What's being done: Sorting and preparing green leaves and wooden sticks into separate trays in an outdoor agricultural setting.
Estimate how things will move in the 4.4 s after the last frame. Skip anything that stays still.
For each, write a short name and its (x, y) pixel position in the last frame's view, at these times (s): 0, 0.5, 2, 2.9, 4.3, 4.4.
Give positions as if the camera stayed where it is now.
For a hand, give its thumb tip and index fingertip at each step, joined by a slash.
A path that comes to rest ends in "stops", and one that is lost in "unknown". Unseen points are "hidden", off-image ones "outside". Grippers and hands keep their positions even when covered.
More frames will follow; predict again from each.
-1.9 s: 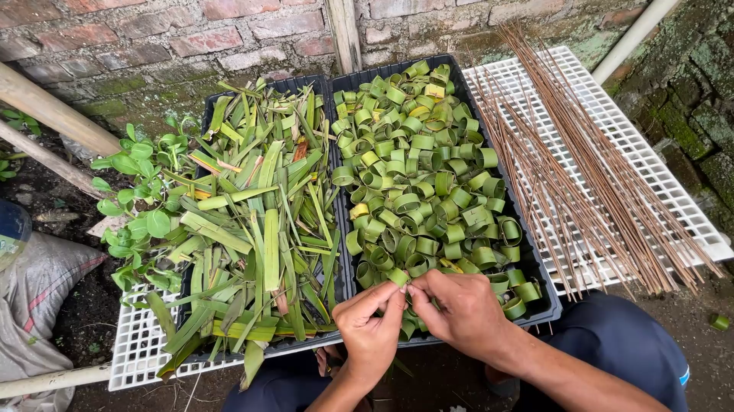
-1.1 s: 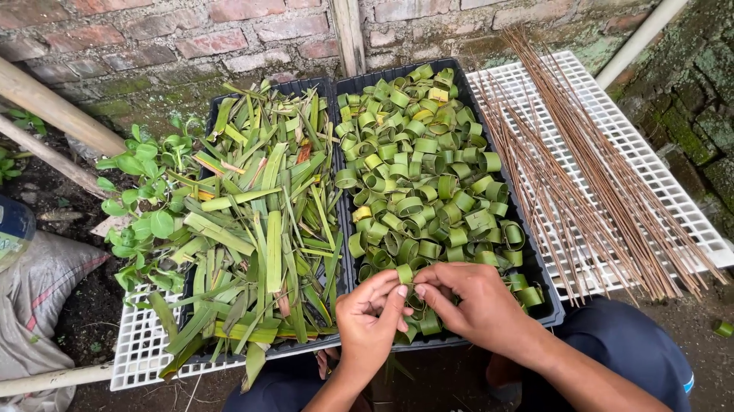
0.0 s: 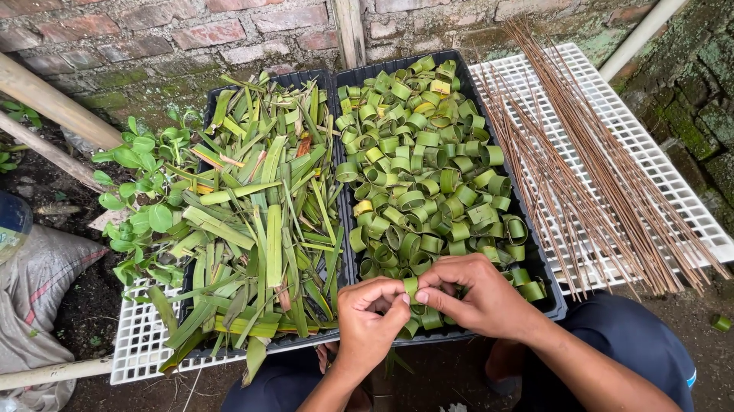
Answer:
green leaf ring: (411, 287) (409, 284) (378, 257) (404, 283) (404, 262) (406, 263)
left hand: (405, 295)/(408, 306) (404, 287)/(410, 297) (380, 266)/(381, 264) (403, 294)/(406, 297) (402, 273)/(405, 265) (402, 275)/(406, 265)
right hand: (411, 299)/(415, 301) (421, 288)/(418, 283) (412, 313)/(399, 295) (444, 270)/(439, 268) (434, 274)/(440, 268) (435, 272)/(443, 270)

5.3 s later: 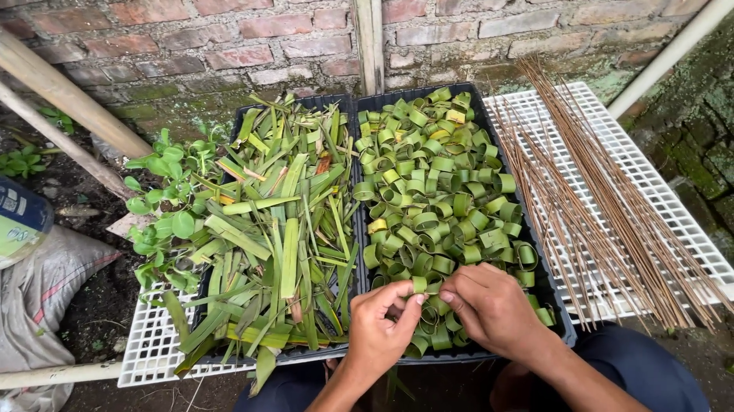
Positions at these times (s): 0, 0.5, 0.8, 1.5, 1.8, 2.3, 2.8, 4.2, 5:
green leaf ring: (420, 285) (405, 272) hidden hidden hidden hidden hidden hidden hidden
thin wooden stick: hidden hidden hidden hidden hidden (622, 196) (576, 213) (475, 257) (477, 260)
left hand: (421, 297)/(423, 289) (408, 287)/(410, 279) (429, 283)/(435, 259) (392, 285)/(378, 261) (390, 289)/(378, 262) (391, 290)/(379, 262) (374, 278)/(362, 247) (279, 276)/(266, 255) (271, 259)/(269, 238)
right hand: (442, 293)/(449, 296) (495, 252)/(485, 255) (475, 254)/(468, 260) (642, 181)/(640, 166) (649, 215)/(649, 212) (645, 218)/(648, 225) (608, 243)/(600, 249) (602, 265)/(592, 268) (603, 277)/(590, 278)

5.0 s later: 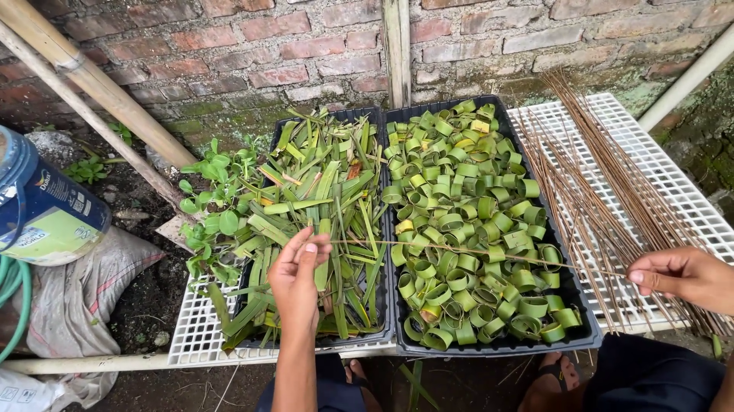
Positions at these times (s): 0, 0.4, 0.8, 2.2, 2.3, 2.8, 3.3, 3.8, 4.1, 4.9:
thin wooden stick: (505, 256) (537, 243) (573, 228) (511, 284) (512, 282) (512, 283) (512, 284) (509, 284) (508, 284) (514, 282)
left hand: (313, 246)/(311, 228) (348, 252)/(352, 239) (427, 282)/(432, 272) (338, 260)/(312, 235) (320, 265)/(308, 237) (284, 240)/(260, 214) (339, 264)/(346, 256) (295, 249)/(285, 223) (323, 255)/(331, 248) (333, 262)/(338, 243)
right hand: (637, 280)/(622, 282) (612, 263)/(611, 244) (545, 244)/(536, 233) (502, 291)/(492, 275) (504, 292)/(493, 274) (512, 279)/(503, 265) (515, 279)/(506, 265) (512, 279)/(502, 267) (510, 278)/(502, 268) (518, 279)/(508, 267)

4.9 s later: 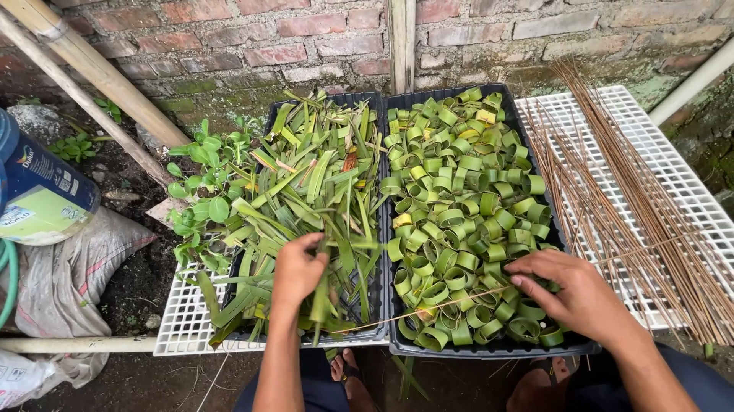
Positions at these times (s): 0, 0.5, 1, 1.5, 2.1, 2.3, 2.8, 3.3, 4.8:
thin wooden stick: (510, 286) (511, 287) (517, 284) (513, 286) (513, 285) (513, 286) (521, 285) hidden (552, 280)
green leaf strip: hidden hidden hidden hidden hidden hidden (297, 218) (403, 271) (435, 284)
left hand: (324, 258)/(330, 238) (298, 238)/(293, 219) (297, 232)/(296, 220) (304, 237)/(252, 206) (340, 264)/(338, 264) (353, 275)/(338, 268) (298, 216)/(302, 216) (397, 254)/(397, 252) (428, 288)/(432, 277)
right hand: (515, 283)/(505, 270) (515, 282)/(505, 268) (519, 281)/(510, 268) (513, 282)/(505, 270) (515, 282)/(504, 270) (514, 281)/(504, 270) (516, 274)/(506, 263) (417, 298)/(412, 296) (436, 287)/(435, 231)

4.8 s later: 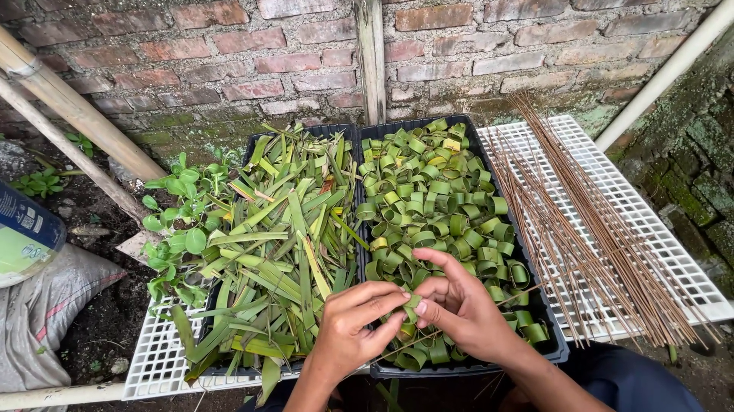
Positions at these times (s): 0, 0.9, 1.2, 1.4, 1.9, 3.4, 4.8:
thin wooden stick: (518, 294) (518, 285) (516, 285) (516, 286) (516, 288) (453, 351) hidden
green leaf strip: (413, 304) (411, 310) (410, 310) (411, 311) (407, 310) (352, 259) (379, 260)
left hand: (406, 308)/(409, 298) (402, 307)/(408, 295) (399, 304)/(409, 297) (400, 304)/(408, 301) (399, 302)/(404, 298) (359, 272)/(359, 257) (380, 274)/(385, 263)
right hand: (414, 307)/(411, 254) (415, 307)/(404, 266) (415, 305)/(404, 266) (416, 306)/(407, 269) (409, 317)/(410, 285) (375, 403)/(362, 375) (447, 410)/(460, 408)

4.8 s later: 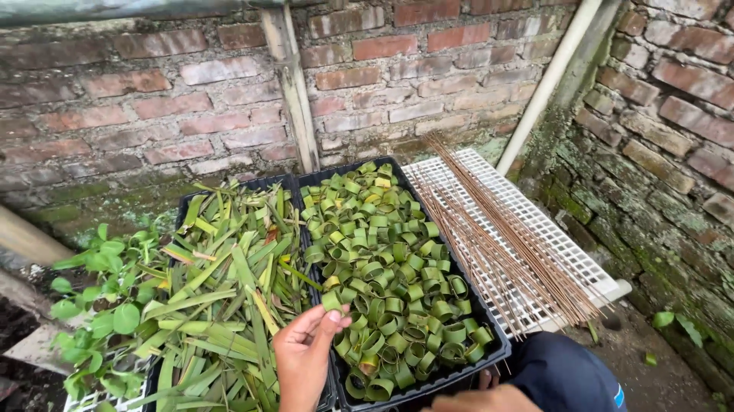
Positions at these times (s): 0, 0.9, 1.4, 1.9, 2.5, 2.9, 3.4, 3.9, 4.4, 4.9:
green leaf strip: (333, 302) (371, 331) (386, 327) (401, 336) (398, 330) (400, 336) (403, 340) (409, 356) (414, 359) (404, 351)
left hand: (335, 316)/(339, 304) (379, 343)/(379, 331) (392, 340)/(386, 325) (405, 348)/(405, 333) (393, 341)/(395, 335) (397, 348)/(400, 344) (401, 352)/(405, 348) (407, 364)/(412, 368) (412, 365)/(417, 367) (402, 357)/(409, 357)
right hand: outside (390, 344)/(387, 340) (402, 339)/(407, 342) (409, 344)/(416, 351) (410, 337)/(410, 336) (409, 340)/(411, 347) (409, 350)/(406, 353) (414, 357)/(424, 370) (419, 363)/(417, 371) (414, 355)/(415, 357)

